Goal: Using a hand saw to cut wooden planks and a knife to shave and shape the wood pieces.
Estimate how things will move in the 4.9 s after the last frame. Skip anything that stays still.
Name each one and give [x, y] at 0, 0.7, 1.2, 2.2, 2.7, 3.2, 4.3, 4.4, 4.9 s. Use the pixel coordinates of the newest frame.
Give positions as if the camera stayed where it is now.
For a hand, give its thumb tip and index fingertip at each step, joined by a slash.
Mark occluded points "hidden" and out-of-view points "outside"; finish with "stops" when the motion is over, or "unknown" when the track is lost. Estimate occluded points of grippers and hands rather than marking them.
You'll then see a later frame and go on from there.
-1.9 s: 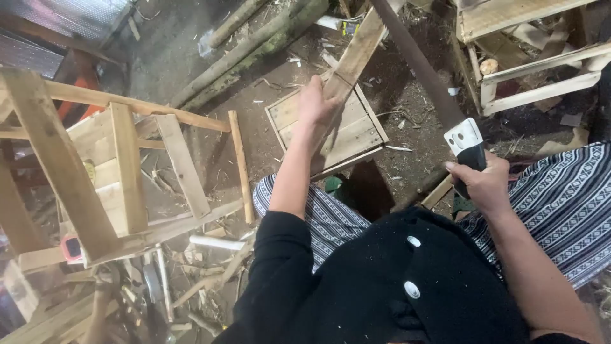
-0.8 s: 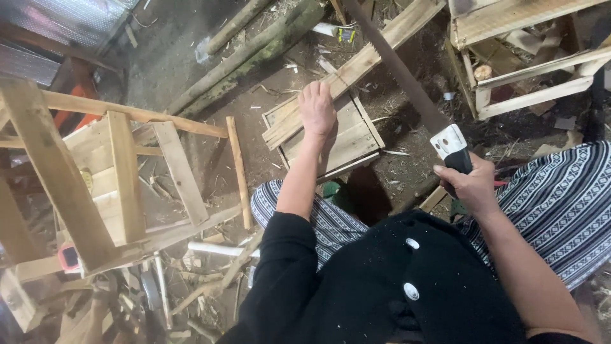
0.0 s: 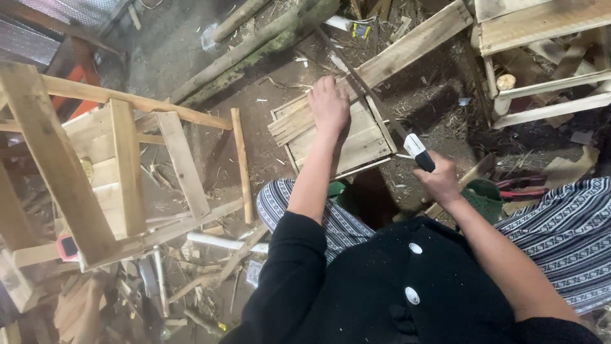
hand saw with black and white handle: [382, 109] [383, 108] [381, 108] [377, 101] [380, 100] [401, 128] [384, 108] [400, 125] [377, 89]
left hand: [345, 89]/[336, 83] [345, 87]/[336, 86] [345, 88]/[337, 86] [347, 81]/[338, 83] [348, 83]/[339, 81] [346, 80]/[338, 80] [346, 81]/[340, 82] [345, 77]/[340, 81] [345, 83]/[338, 81]
right hand: [412, 172]/[416, 161] [411, 171]/[417, 161] [412, 172]/[417, 160] [406, 163]/[410, 153] [416, 161]/[415, 148] [440, 191]/[443, 176] [416, 166]/[421, 164] [435, 187]/[442, 183] [411, 150]/[413, 149]

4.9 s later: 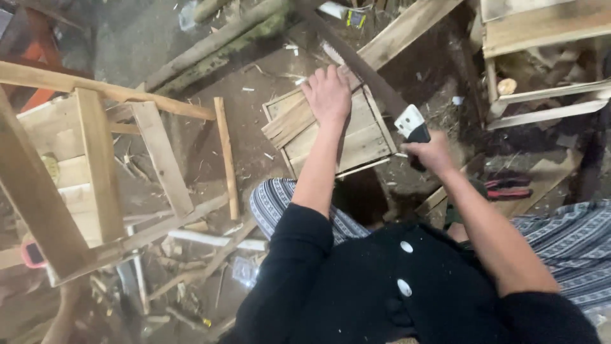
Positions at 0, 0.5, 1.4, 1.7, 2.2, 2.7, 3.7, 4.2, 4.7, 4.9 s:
hand saw with black and white handle: [374, 82] [536, 92] [487, 113] [482, 111] [477, 110] [460, 110] [380, 96] [378, 102] [379, 104] [375, 89]
long wooden plank: [368, 62] [365, 67] [375, 85] [376, 85] [376, 83] [370, 80] [367, 71] [366, 71] [369, 74] [373, 70]
left hand: [341, 75]/[333, 73] [351, 96]/[337, 67] [345, 111]/[350, 101] [344, 121]/[353, 94] [347, 117]/[356, 92] [338, 109]/[351, 83] [344, 78]/[336, 78] [344, 75]/[337, 81] [345, 73]/[340, 79] [348, 74]/[343, 81]
right hand: [407, 148]/[409, 146] [492, 192]/[508, 171] [472, 210]/[474, 192] [469, 208]/[471, 190] [466, 208]/[469, 191] [462, 201]/[465, 186] [407, 165]/[414, 163] [404, 170]/[412, 164] [407, 174]/[411, 167] [399, 157]/[403, 151]

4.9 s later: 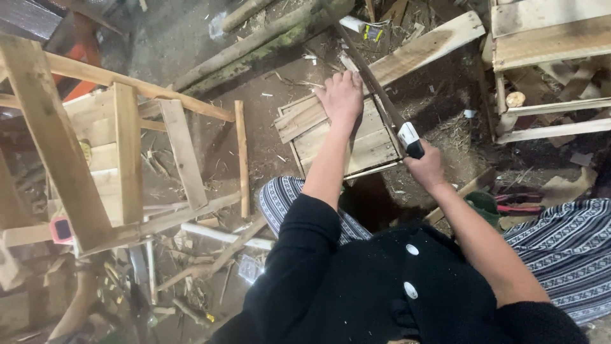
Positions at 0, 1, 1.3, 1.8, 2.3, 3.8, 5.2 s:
hand saw with black and white handle: [381, 94] [380, 97] [395, 122] [386, 105] [392, 118] [379, 100] [388, 84]
left hand: [356, 76]/[351, 83] [350, 74]/[345, 81] [351, 74]/[345, 83] [353, 76]/[347, 80] [347, 73]/[341, 75] [349, 87]/[338, 73] [340, 97]/[329, 76]
right hand: [402, 161]/[407, 155] [405, 161]/[407, 151] [422, 188]/[428, 178] [413, 170]/[416, 164] [427, 187]/[427, 170] [416, 153]/[413, 146] [418, 148]/[418, 139]

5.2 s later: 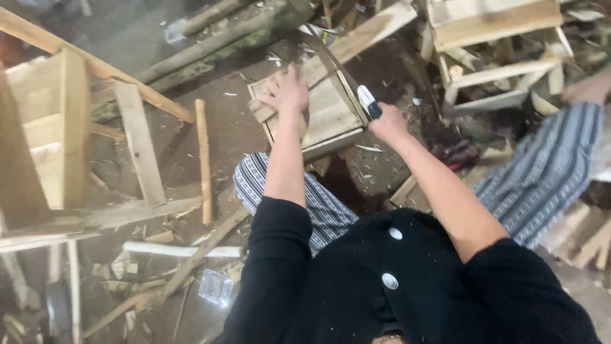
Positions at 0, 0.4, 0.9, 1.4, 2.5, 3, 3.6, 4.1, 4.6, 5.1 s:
hand saw with black and white handle: [344, 71] [333, 70] [346, 62] [337, 75] [337, 87] [337, 92] [343, 84] [333, 78] [344, 97] [350, 104]
long wooden plank: [332, 58] [327, 51] [331, 49] [331, 48] [331, 49] [331, 55] [304, 66] [315, 48] [321, 44] [321, 43]
left hand: [302, 82]/[290, 65] [303, 58]/[295, 58] [305, 53]/[300, 62] [304, 53]/[299, 62] [307, 46]/[303, 59] [305, 51]/[300, 61] [301, 58]/[289, 52] [296, 47]/[292, 54] [296, 43]/[292, 53] [298, 42]/[296, 53]
right hand: [375, 127]/[374, 120] [364, 123]/[363, 113] [367, 117]/[372, 113] [368, 133]/[371, 125] [364, 144]/[367, 138] [365, 147]/[367, 138] [371, 128]/[364, 117] [360, 129]/[362, 126] [377, 152]/[380, 150] [385, 158]/[381, 148]

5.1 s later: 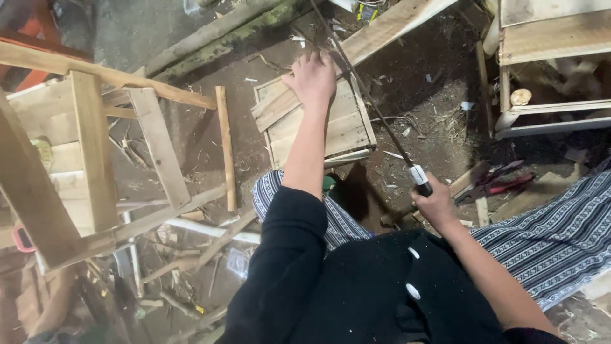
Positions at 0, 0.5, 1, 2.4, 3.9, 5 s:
hand saw with black and white handle: [383, 121] [379, 105] [373, 89] [365, 86] [389, 119] [382, 108]
long wooden plank: [353, 51] [352, 53] [356, 50] [369, 59] [347, 53] [347, 51]
right hand: [416, 193]/[414, 178] [418, 185]/[419, 180] [409, 167]/[410, 160] [396, 150]/[395, 134] [423, 192]/[425, 187] [418, 177]/[418, 159]

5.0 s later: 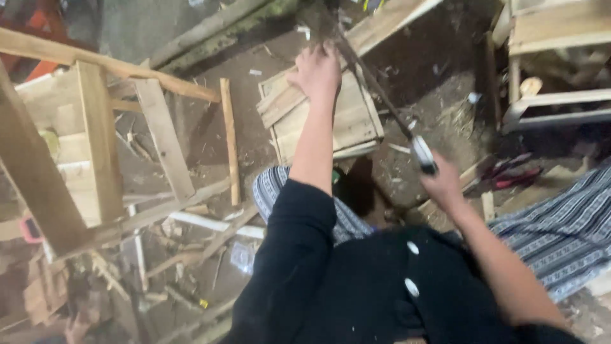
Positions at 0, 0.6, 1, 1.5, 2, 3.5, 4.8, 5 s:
hand saw with black and white handle: [389, 103] [375, 84] [393, 109] [448, 93] [487, 149] [456, 184] [453, 170] [455, 170]
long wooden plank: [353, 45] [350, 47] [368, 44] [364, 47] [359, 57] [486, 142] [389, 138] [374, 137]
left hand: [328, 43]/[326, 53] [327, 43]/[327, 52] [332, 47]/[330, 56] [336, 54]/[325, 53] [352, 78]/[330, 50] [372, 193]/[400, 156] [355, 169]/[392, 164] [344, 171]/[380, 159]
right hand: [424, 173]/[424, 155] [409, 150]/[410, 147] [426, 179]/[425, 171] [452, 181]/[461, 166] [491, 251]/[505, 236] [469, 262]/[482, 241] [470, 254]/[489, 225] [469, 253]/[491, 226]

